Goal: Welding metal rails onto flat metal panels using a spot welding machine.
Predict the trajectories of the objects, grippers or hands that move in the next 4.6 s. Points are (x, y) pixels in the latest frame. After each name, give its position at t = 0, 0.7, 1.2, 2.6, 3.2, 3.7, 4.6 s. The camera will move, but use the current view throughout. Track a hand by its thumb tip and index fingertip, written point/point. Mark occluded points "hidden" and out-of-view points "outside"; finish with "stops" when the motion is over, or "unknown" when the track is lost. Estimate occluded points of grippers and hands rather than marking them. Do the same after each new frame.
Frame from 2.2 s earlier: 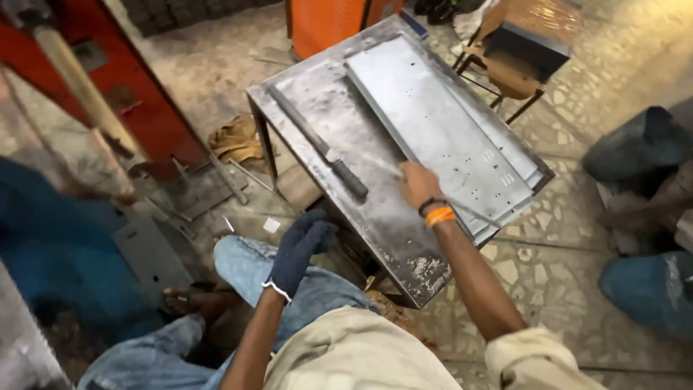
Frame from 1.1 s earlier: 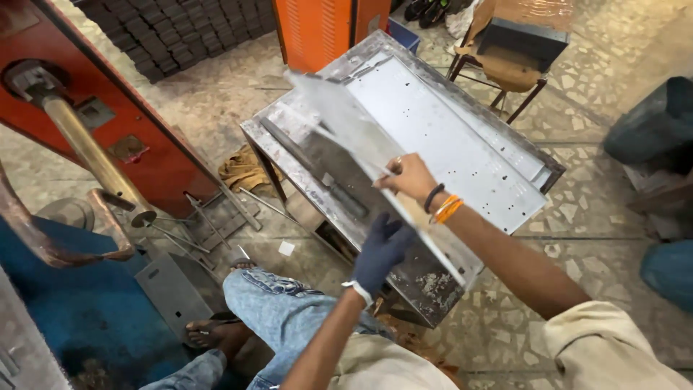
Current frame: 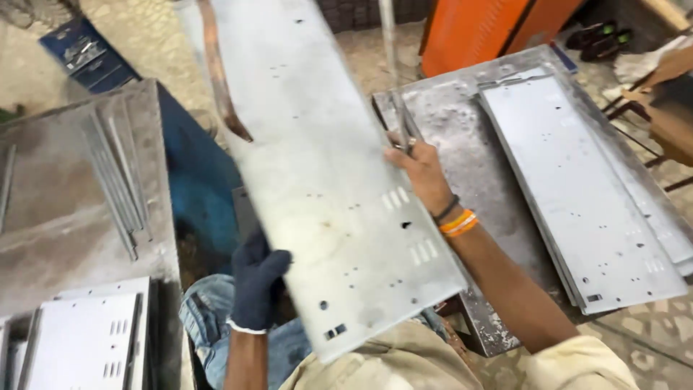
flat grey metal panel with vents: (319, 173) (258, 164) (269, 183) (272, 172) (274, 170) (272, 168) (289, 172)
long metal guide strip: (398, 97) (417, 126) (275, 118) (316, 106) (317, 102) (317, 97) (289, 101)
thin metal rail: hidden hidden hidden (145, 168) (157, 186) (130, 187) (192, 181)
left hand: (287, 258)/(283, 219) (135, 198)/(111, 175) (160, 201)/(125, 153) (186, 227)/(158, 208) (178, 239)/(172, 239) (141, 244)/(150, 237) (29, 268)/(32, 255)
right hand: (389, 154)/(384, 147) (396, 129)/(396, 118) (277, 118)/(272, 89) (323, 113)/(334, 106) (322, 108)/(332, 103) (317, 104)/(327, 99) (295, 97)/(301, 90)

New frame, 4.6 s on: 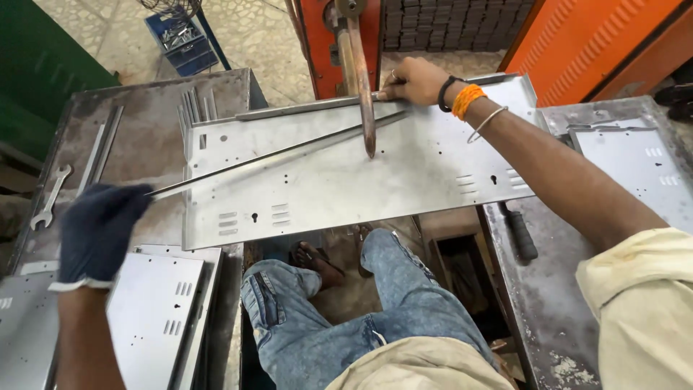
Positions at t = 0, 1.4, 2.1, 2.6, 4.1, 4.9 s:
flat grey metal panel with vents: (363, 163) (369, 166) (369, 167) (371, 174) (387, 226) (419, 210)
long metal guide strip: (374, 97) (360, 101) (356, 102) (360, 105) (386, 144) (406, 135)
thin metal rail: (276, 155) (359, 110) (359, 110) (363, 112) (386, 151) (406, 141)
left hand: (141, 201)/(144, 191) (219, 140)/(217, 132) (216, 136)/(216, 119) (225, 139)/(222, 139) (239, 193)/(237, 187) (273, 178)/(273, 170)
right hand: (381, 94)/(386, 89) (380, 101)/(388, 99) (384, 99)/(393, 103) (381, 102)/(388, 102) (405, 146)/(415, 144) (415, 142)/(442, 134)

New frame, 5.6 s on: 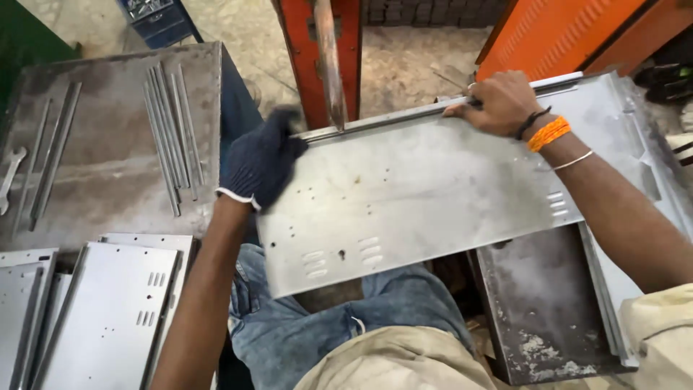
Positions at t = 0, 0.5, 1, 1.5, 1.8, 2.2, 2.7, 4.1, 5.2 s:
flat grey metal panel with vents: (449, 184) (489, 185) (396, 195) (323, 209) (293, 214) (275, 231) (274, 226) (270, 268) (298, 290)
long metal guide strip: (439, 107) (476, 111) (413, 115) (339, 128) (280, 142) (267, 156) (268, 147) (243, 209) (309, 233)
thin metal rail: (439, 114) (478, 114) (414, 123) (339, 134) (280, 148) (267, 161) (268, 153) (243, 215) (306, 238)
left hand: (296, 134)/(288, 112) (295, 98)/(287, 66) (261, 145)/(258, 134) (189, 161)/(183, 152) (316, 142)/(311, 128) (312, 146)/(301, 145) (327, 143)/(300, 147) (306, 197)/(286, 196) (335, 244)/(324, 227)
right hand: (450, 109)/(485, 107) (494, 106)/(530, 107) (418, 123)/(440, 117) (411, 116)/(422, 117) (380, 126)/(390, 127) (370, 134)/(379, 130) (365, 133)/(378, 128) (405, 162)/(393, 140) (343, 243)/(349, 215)

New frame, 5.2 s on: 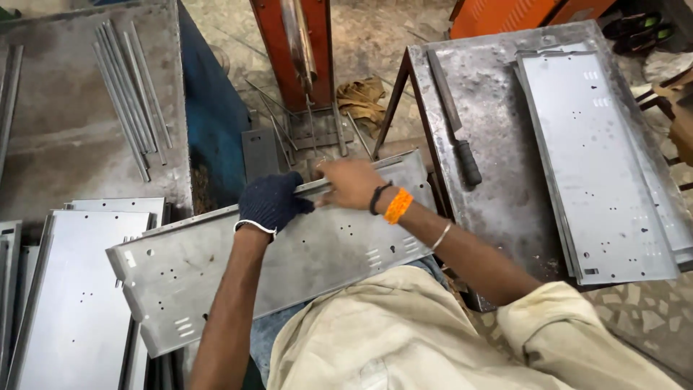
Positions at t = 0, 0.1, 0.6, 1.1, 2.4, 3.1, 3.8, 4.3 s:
flat grey metal panel with vents: (276, 255) (275, 257) (202, 282) (149, 270) stops
long metal guide strip: (281, 197) (280, 197) (398, 169) (297, 184) (544, 160) (597, 165) (607, 170) (599, 161)
thin metal rail: (279, 203) (278, 202) (170, 267) (14, 357) stops
flat grey metal panel with vents: (596, 168) (596, 168) (596, 168) (596, 168) (593, 147) (569, 157) (556, 154) (567, 144)
left hand: (310, 206)/(297, 190) (304, 208)/(294, 188) (204, 219)/(201, 218) outside (457, 204)/(459, 203) (472, 217)/(474, 219) (503, 218)/(502, 217) (517, 214)/(515, 213)
right hand: (317, 204)/(320, 176) (320, 191)/(325, 176) (446, 194)/(452, 196) (335, 194)/(338, 196) (548, 167)/(550, 163) (593, 157)/(595, 146) (613, 186)/(624, 179) (595, 181)/(595, 182)

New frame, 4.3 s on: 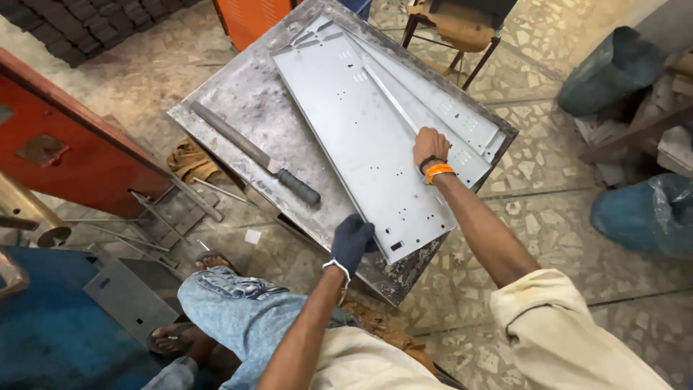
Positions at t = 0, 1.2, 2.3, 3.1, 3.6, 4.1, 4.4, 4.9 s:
long metal guide strip: (412, 125) (421, 150) (417, 111) (319, 141) (172, 217) (201, 167) (78, 224) (13, 231)
flat grey metal panel with vents: (363, 146) (363, 130) (362, 127) (117, 263) outside outside outside outside
left hand: (371, 225)/(371, 221) (382, 230)/(375, 219) (356, 209)/(344, 197) (193, 295)/(181, 262) outside outside outside outside
right hand: (420, 143)/(421, 143) (433, 175)/(438, 178) (427, 129)/(438, 131) (314, 201)/(315, 187) (226, 260)/(220, 265) (205, 176)/(198, 158) (93, 212)/(95, 201) (42, 208)/(67, 188)

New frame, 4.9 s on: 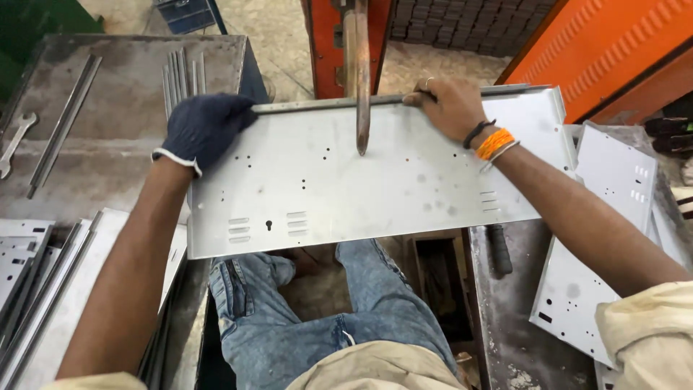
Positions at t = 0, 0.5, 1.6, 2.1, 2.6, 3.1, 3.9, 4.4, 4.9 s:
long metal guide strip: (390, 100) (406, 106) (414, 108) (391, 98) (390, 98) (390, 100) (389, 103) (389, 100) (395, 99)
flat grey metal panel with vents: (379, 173) (373, 173) (363, 171) (376, 165) (382, 166) (381, 175) (385, 177) (386, 173) (391, 170)
thin metal rail: (202, 81) (202, 81) (217, 135) (148, 149) (207, 185) (377, 141) (384, 114) (387, 109) (393, 107)
left hand: (253, 114)/(251, 105) (162, 98)/(160, 91) (236, 189)/(226, 198) (157, 247)/(154, 251) (66, 236)/(62, 226) (250, 149)/(240, 148) (233, 107)/(243, 100) (237, 112)/(237, 106) (251, 116)/(252, 97)
right hand: (407, 100)/(419, 99) (422, 116)/(426, 112) (431, 122)/(436, 114) (416, 101)/(416, 95) (410, 98)/(412, 94) (407, 101)/(411, 98) (411, 107)/(411, 97) (414, 106)/(409, 95) (417, 100)/(414, 92)

